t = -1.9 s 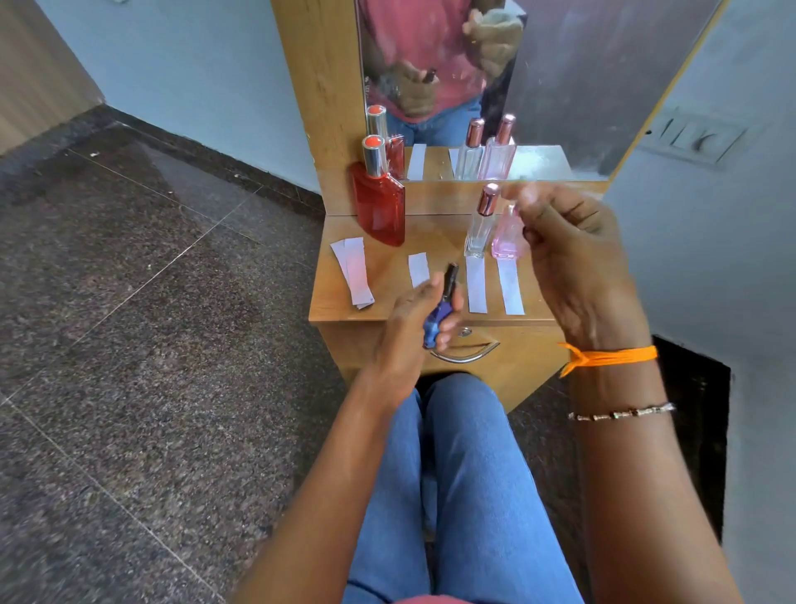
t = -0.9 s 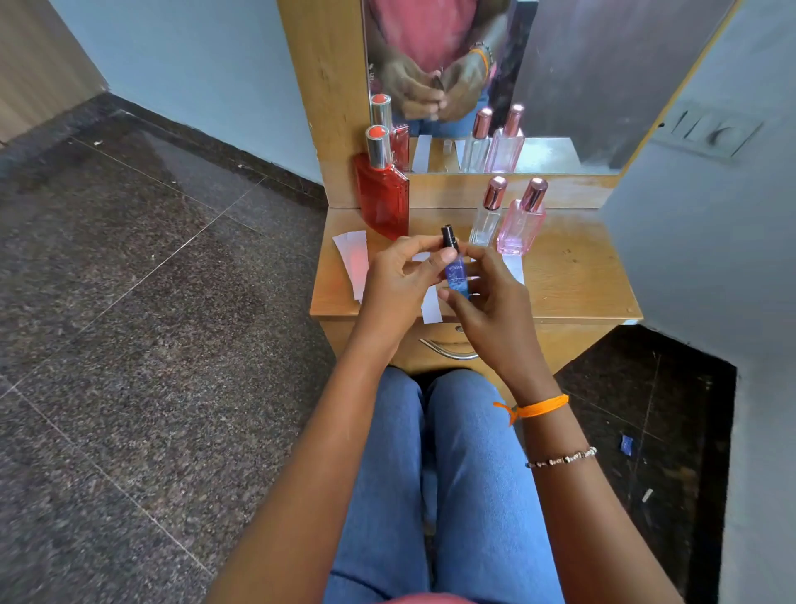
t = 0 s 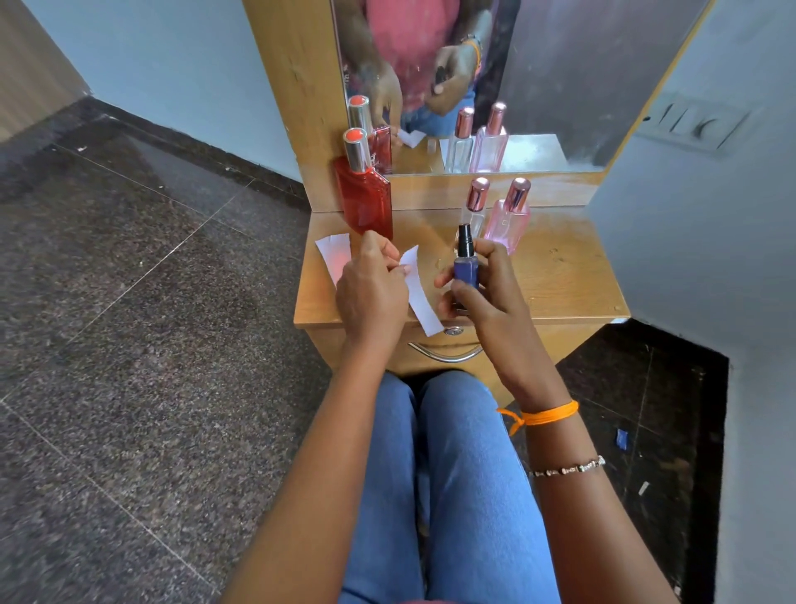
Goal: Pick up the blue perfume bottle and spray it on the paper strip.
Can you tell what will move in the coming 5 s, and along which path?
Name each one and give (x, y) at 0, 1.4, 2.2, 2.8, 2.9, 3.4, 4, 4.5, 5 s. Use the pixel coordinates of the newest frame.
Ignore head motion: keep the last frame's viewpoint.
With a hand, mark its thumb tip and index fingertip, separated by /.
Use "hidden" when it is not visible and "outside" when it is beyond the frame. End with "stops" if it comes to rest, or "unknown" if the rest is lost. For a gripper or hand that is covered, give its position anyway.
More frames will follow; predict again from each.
small blue perfume bottle: (465, 265) (481, 290) (546, 286) (574, 253) (570, 251) (549, 279) (485, 318) (513, 314) (565, 234)
white paper strip: (419, 293) (463, 314) (494, 307) (538, 276) stops
small clear cap: hidden hidden hidden hidden hidden (447, 284) (472, 274) (510, 288) (558, 202)
left hand: (403, 262)/(395, 254) (454, 283)/(455, 256) (483, 280)/(484, 255) (488, 279)/(497, 252) (489, 278)/(503, 253) (439, 284)/(432, 254) (472, 266)/(474, 268) (488, 264)/(494, 278) (502, 279)/(508, 279)
right hand: (454, 285)/(455, 254) (467, 292)/(465, 247) (501, 281)/(538, 254) (545, 258)/(578, 241) (542, 257)/(573, 241) (522, 280)/(545, 259) (465, 316)/(485, 271) (486, 302)/(497, 273) (564, 237)/(569, 220)

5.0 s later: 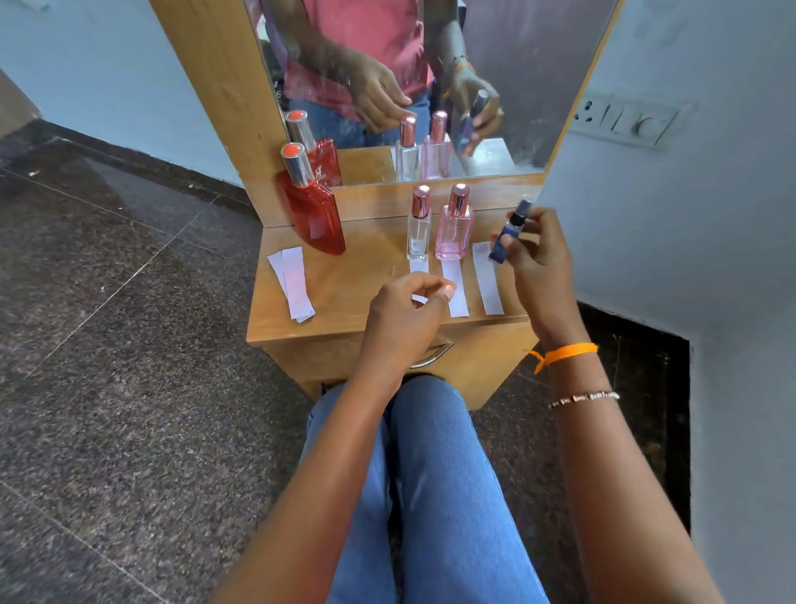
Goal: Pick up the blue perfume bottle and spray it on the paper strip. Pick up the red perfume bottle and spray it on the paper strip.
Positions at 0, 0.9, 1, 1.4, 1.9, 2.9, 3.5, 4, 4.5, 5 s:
small blue perfume bottle: (507, 235) (488, 229) stops
red perfume bottle: (313, 212) (313, 212) (313, 212) (313, 212) (313, 212) (313, 212) (313, 212) (313, 212) (342, 245) (366, 292)
silver cap with red top: (296, 162) (296, 162) (296, 162) (296, 162) (296, 162) (296, 162) (296, 162) (296, 162) (296, 162) (410, 210)
white paper strip: hidden hidden hidden hidden (295, 281) (290, 271) (352, 300) (353, 321) stops
left hand: (448, 283)/(455, 283) (443, 286)/(450, 285) (444, 286)/(449, 285) (397, 290)/(416, 283) (282, 311)/(288, 281) (275, 312)/(286, 279) (285, 307)/(284, 281) (297, 284)/(303, 259) (337, 242)/(306, 196) (390, 289)/(377, 262)
right hand: (508, 239)/(510, 222) (499, 239)/(487, 215) (500, 240)/(488, 216) (456, 261)/(447, 255) (305, 281)/(310, 274) (303, 268)/(305, 270) (365, 288)/(372, 286) (322, 235)/(335, 194) (359, 256)/(357, 229) (398, 158)/(397, 181)

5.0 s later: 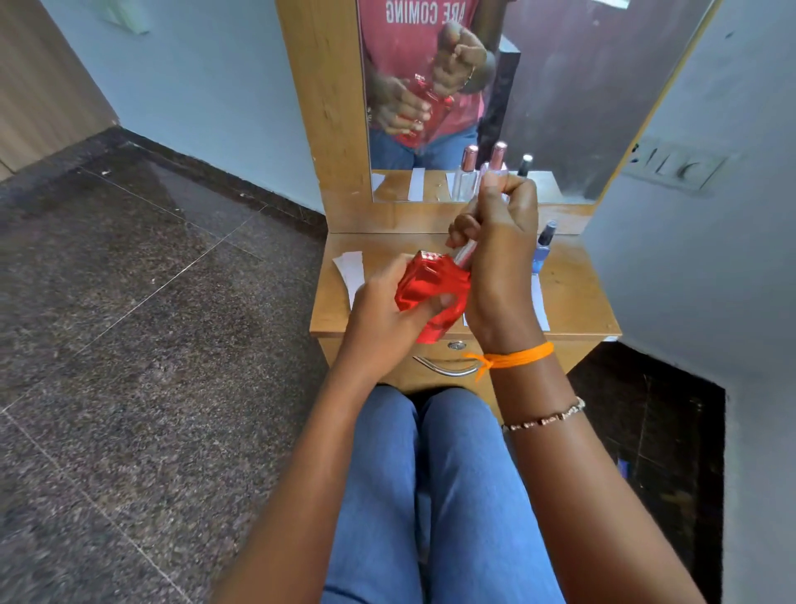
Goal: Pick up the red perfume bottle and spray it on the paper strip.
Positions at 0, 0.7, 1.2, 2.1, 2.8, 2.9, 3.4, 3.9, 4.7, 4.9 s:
red perfume bottle: (432, 294) (394, 308) (382, 300) (477, 346) (475, 360) (474, 363) (492, 355) (486, 306) (495, 308) (499, 323)
silver cap with red top: (479, 224) (412, 229) (405, 247) stops
white paper strip: (421, 316) (421, 316) (421, 316) (425, 295) (421, 305) (423, 310) (430, 311) (452, 316) (458, 319) (446, 312)
left hand: (458, 291)/(446, 267) (398, 294)/(403, 274) (386, 279)/(390, 262) (421, 294)/(415, 266) (420, 302)/(425, 280) (419, 299)/(426, 279) (434, 290)/(438, 262) (455, 290)/(464, 255) (462, 294)/(469, 260) (448, 289)/(452, 255)
right hand: (481, 177)/(480, 196) (419, 236)/(407, 216) (417, 236)/(409, 219) (463, 334)/(478, 302) (472, 344)/(486, 282) (471, 344)/(484, 283) (482, 332)/(500, 280) (467, 317)/(468, 252) (466, 315)/(479, 256) (479, 299)/(515, 249)

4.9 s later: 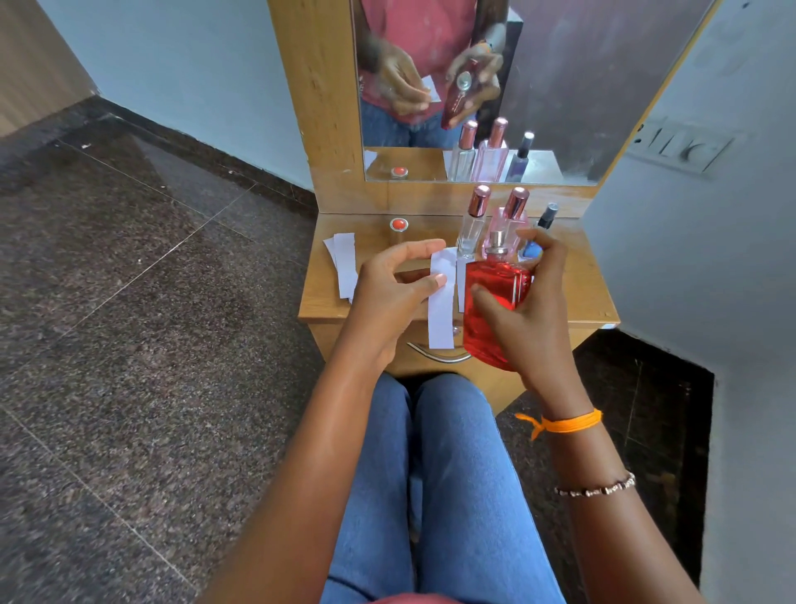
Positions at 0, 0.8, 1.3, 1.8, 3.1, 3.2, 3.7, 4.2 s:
red perfume bottle: (496, 310) (432, 247) stops
silver cap with red top: (398, 230) (398, 230) (398, 230) (398, 230) (398, 230) (398, 230) (378, 192) (434, 198)
white paper strip: (442, 299) (406, 285) (458, 314) (556, 300) (560, 278) stops
left hand: (443, 275)/(449, 239) (405, 265)/(385, 217) (462, 291)/(442, 238) (501, 303)/(492, 259) (386, 261)/(397, 236) (382, 247)/(396, 212) (378, 197)/(379, 162) (438, 202)/(422, 154)
right hand: (476, 286)/(515, 233) (411, 255)/(449, 219) (461, 287)/(487, 276) (564, 280)/(589, 274) (464, 273)/(469, 254) (457, 275)/(460, 255) (474, 257)/(482, 241) (461, 218)/(429, 177)

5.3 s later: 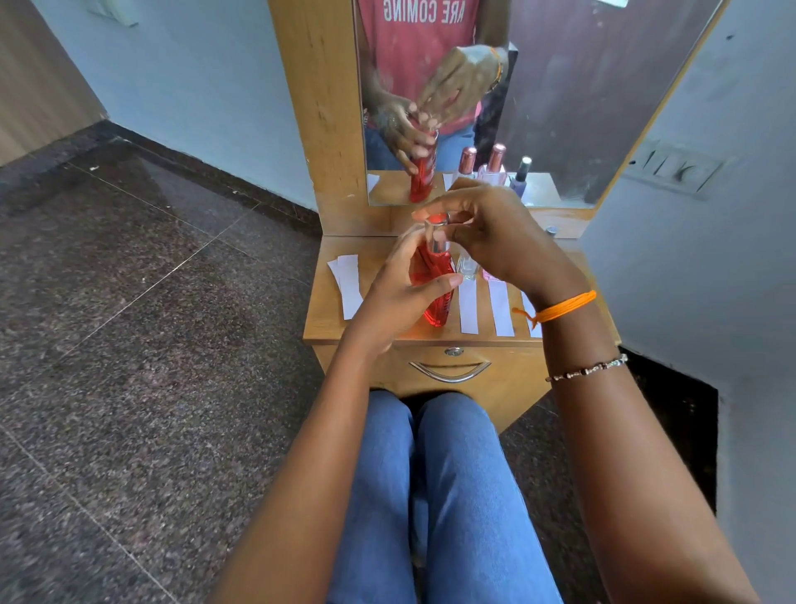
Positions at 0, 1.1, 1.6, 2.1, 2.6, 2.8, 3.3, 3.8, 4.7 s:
red perfume bottle: (435, 281) (435, 288) (426, 286) (437, 288) (437, 286) (436, 286) (439, 284) (439, 282) (601, 262)
left hand: (458, 275)/(451, 244) (463, 278)/(456, 237) (438, 265)/(449, 244) (459, 280)/(449, 229) (464, 280)/(434, 216) (456, 284)/(429, 216) (465, 279)/(428, 218) (463, 274)/(428, 218) (499, 296)/(505, 262)
right hand: (445, 227)/(417, 209) (444, 240)/(422, 219) (440, 230)/(446, 214) (439, 239)/(439, 224) (446, 246)/(431, 227) (453, 227)/(441, 212) (439, 242)/(439, 225) (452, 241)/(451, 218) (579, 268)/(602, 245)

